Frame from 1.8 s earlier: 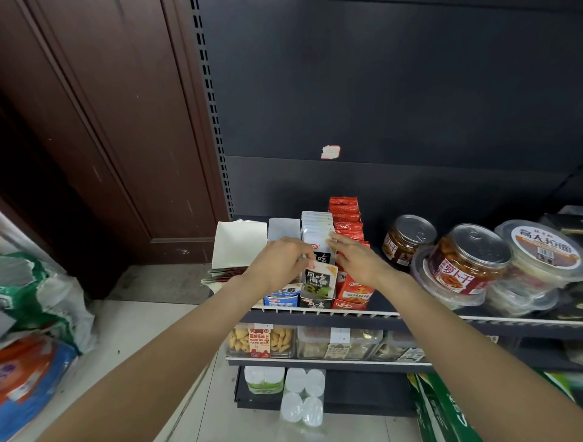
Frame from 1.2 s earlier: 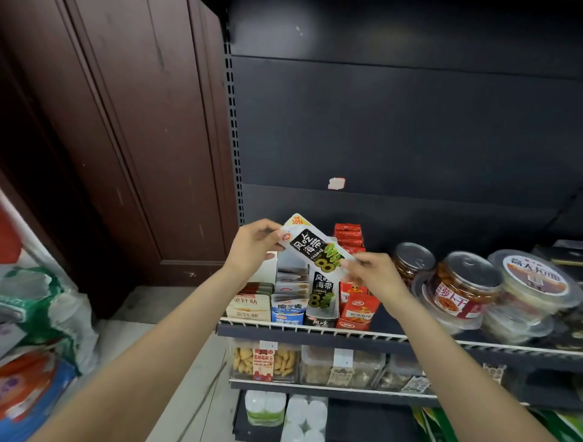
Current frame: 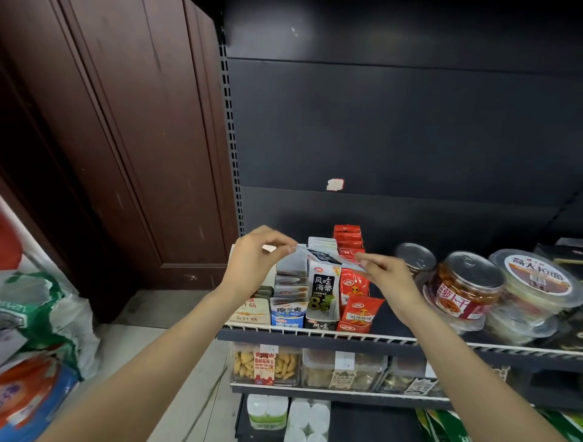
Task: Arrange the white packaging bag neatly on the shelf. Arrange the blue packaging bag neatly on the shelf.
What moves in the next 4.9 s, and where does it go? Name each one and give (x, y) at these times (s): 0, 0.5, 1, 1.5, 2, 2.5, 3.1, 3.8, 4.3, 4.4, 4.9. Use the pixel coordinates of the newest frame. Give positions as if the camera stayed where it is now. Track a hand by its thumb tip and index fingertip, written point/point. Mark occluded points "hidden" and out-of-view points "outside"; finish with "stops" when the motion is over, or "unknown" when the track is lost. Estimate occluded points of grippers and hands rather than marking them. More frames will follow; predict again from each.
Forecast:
white seaweed snack packet: (328, 257) (332, 269) (324, 290) stops
blue konjac snack packet: hidden hidden hidden hidden (286, 272) (285, 245) (301, 226) (297, 223) (284, 219) (283, 214) (276, 229)
left hand: (290, 246)/(297, 241) (323, 241)/(326, 244) (298, 308)/(294, 264) (293, 306)/(294, 264) (283, 301)/(286, 267) (284, 280)/(280, 256) (273, 231)/(276, 232) (265, 235)/(266, 205) (261, 237)/(261, 224) (259, 238)/(262, 231) (257, 249)/(267, 236)
right hand: (361, 261)/(354, 253) (346, 253)/(341, 228) (337, 266)/(330, 263) (335, 262)/(329, 261) (301, 268)/(294, 264) (313, 230)/(308, 231) (348, 216)/(341, 213) (342, 232)/(342, 211) (328, 217)/(322, 212) (324, 208)/(320, 204) (299, 217)/(295, 216)

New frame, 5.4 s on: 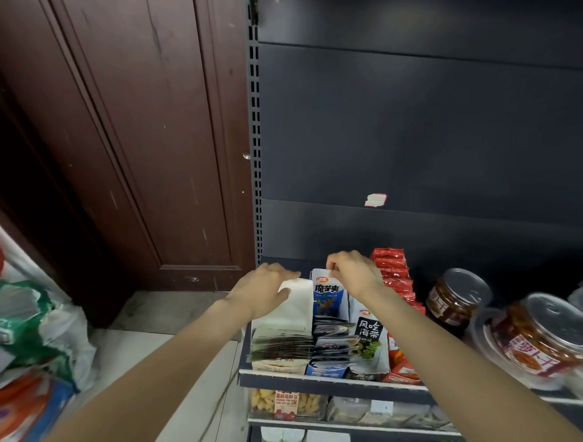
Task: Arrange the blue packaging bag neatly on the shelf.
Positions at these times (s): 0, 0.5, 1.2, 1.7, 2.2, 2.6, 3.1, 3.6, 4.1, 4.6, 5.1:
blue konjac snack packet: hidden hidden (329, 318) (328, 320) (340, 300) (359, 277) (371, 278) (347, 274) (345, 273) (354, 277) (336, 284)
left hand: (288, 283)/(300, 265) (287, 284)/(299, 263) (302, 334)/(291, 273) (302, 337)/(290, 273) (305, 318)/(294, 268) (313, 266)/(305, 271) (328, 274)/(334, 304) (308, 283)/(303, 249) (302, 283)/(302, 240) (304, 280)/(305, 258) (292, 287)/(300, 267)
right hand: (332, 269)/(330, 269) (330, 263)/(324, 250) (341, 309)/(332, 308) (340, 309)/(334, 309) (356, 281)/(348, 278) (406, 255)/(396, 256) (429, 259)/(422, 257) (399, 279)/(389, 262) (392, 285)/(396, 253) (396, 252)/(389, 242) (354, 253)/(349, 250)

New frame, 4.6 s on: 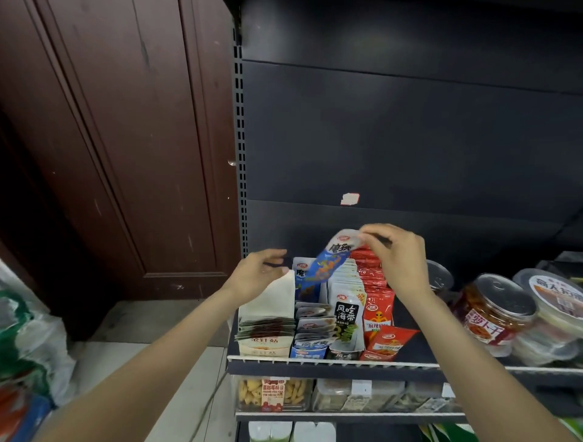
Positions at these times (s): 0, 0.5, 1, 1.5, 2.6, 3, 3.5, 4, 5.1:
blue konjac snack packet: (329, 260) (314, 268) (306, 282) (301, 279) stops
blue konjac snack packet: hidden hidden hidden hidden (315, 297) (310, 306) (323, 275) (312, 260) (298, 249)
left hand: (286, 267)/(286, 248) (275, 275)/(282, 258) (275, 276)/(284, 259) (286, 296)/(281, 259) (293, 306)/(284, 265) (286, 306)/(282, 268) (279, 279)/(283, 261) (275, 260)/(281, 261) (262, 262)/(260, 223)
right hand: (363, 236)/(357, 229) (329, 241)/(325, 239) (316, 263)/(309, 262) (310, 283)/(307, 279) (322, 283)/(317, 282) (315, 297)/(311, 297) (344, 256)/(337, 251) (344, 255)/(340, 251) (343, 256)/(336, 233)

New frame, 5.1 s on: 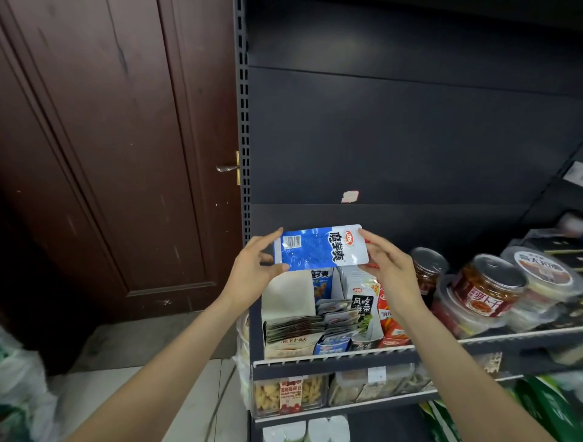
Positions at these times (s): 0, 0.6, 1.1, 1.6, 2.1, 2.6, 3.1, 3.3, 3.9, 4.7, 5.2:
blue konjac snack packet: (321, 248) (344, 255) (327, 279) (320, 278) (320, 278) (320, 278) (320, 278) (320, 278) (320, 278) (320, 278) hidden
blue konjac snack packet: hidden hidden hidden hidden (327, 297) (340, 277) (340, 260) (346, 251) (359, 251) (341, 253) (322, 267)
left hand: (289, 263)/(283, 226) (296, 277)/(295, 254) (301, 294)/(298, 259) (302, 293)/(294, 258) (306, 317)/(289, 266) (300, 281)/(294, 261) (306, 261)/(306, 255) (304, 256)/(301, 233) (308, 260)/(304, 222) (291, 277)/(296, 259) (297, 278)/(299, 258)
right hand: (368, 250)/(359, 229) (365, 234)/(360, 232) (330, 254)/(324, 254) (326, 272)/(321, 267) (335, 294)/(325, 291) (353, 252)/(349, 250) (373, 243)/(369, 236) (382, 242)/(369, 238) (389, 256)/(384, 230) (353, 240)/(348, 239) (331, 261)/(322, 263)

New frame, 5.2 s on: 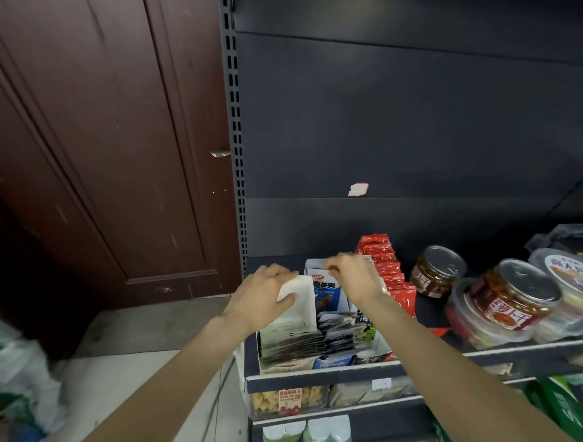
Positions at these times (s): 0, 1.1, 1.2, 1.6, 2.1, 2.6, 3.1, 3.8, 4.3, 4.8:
blue konjac snack packet: (324, 288) (330, 305) (330, 305) (330, 305) (330, 305) (330, 305) (330, 305) (330, 305) hidden hidden
blue konjac snack packet: hidden (334, 313) (339, 308) (352, 285) (338, 267) (336, 262) (338, 264) (334, 282) (324, 288) (329, 294)
left hand: (296, 288)/(299, 263) (310, 344)/(290, 271) (312, 337)/(292, 271) (308, 269)/(307, 274) (301, 266)/(302, 253) (300, 271)/(291, 226) (303, 277)/(305, 260) (306, 316)/(295, 267) (309, 309)/(296, 263) (311, 343)/(293, 271)
right hand: (335, 265)/(325, 267) (340, 303)/(337, 305) (344, 292)/(341, 293) (368, 255)/(364, 253) (382, 264)/(376, 261) (371, 273)/(377, 240) (380, 254)/(374, 244) (347, 257)/(342, 256) (338, 268)/(327, 261) (337, 310)/(329, 303)

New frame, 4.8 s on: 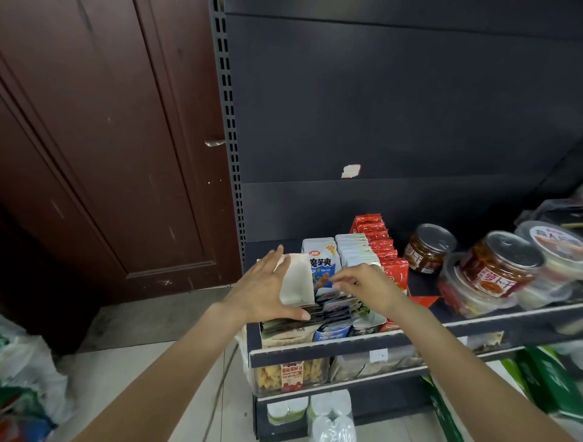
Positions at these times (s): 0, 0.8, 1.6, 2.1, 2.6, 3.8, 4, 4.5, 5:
blue konjac snack packet: (329, 293) (340, 277) (336, 237) (330, 237) (342, 234) (328, 272) stops
left hand: (310, 314)/(290, 249) (312, 290)/(299, 246) (295, 239)/(294, 232) (300, 251)/(283, 212) (307, 258)/(293, 226) (296, 271)/(295, 246) (297, 271)/(295, 245) (313, 311)/(292, 250) (313, 314)/(292, 253)
right hand: (334, 284)/(326, 278) (349, 253)/(345, 249) (369, 245)/(360, 236) (366, 250)/(367, 217) (373, 230)/(368, 215) (330, 246)/(323, 248) (328, 244)/(321, 246) (336, 282)/(329, 273) (343, 275)/(335, 274)

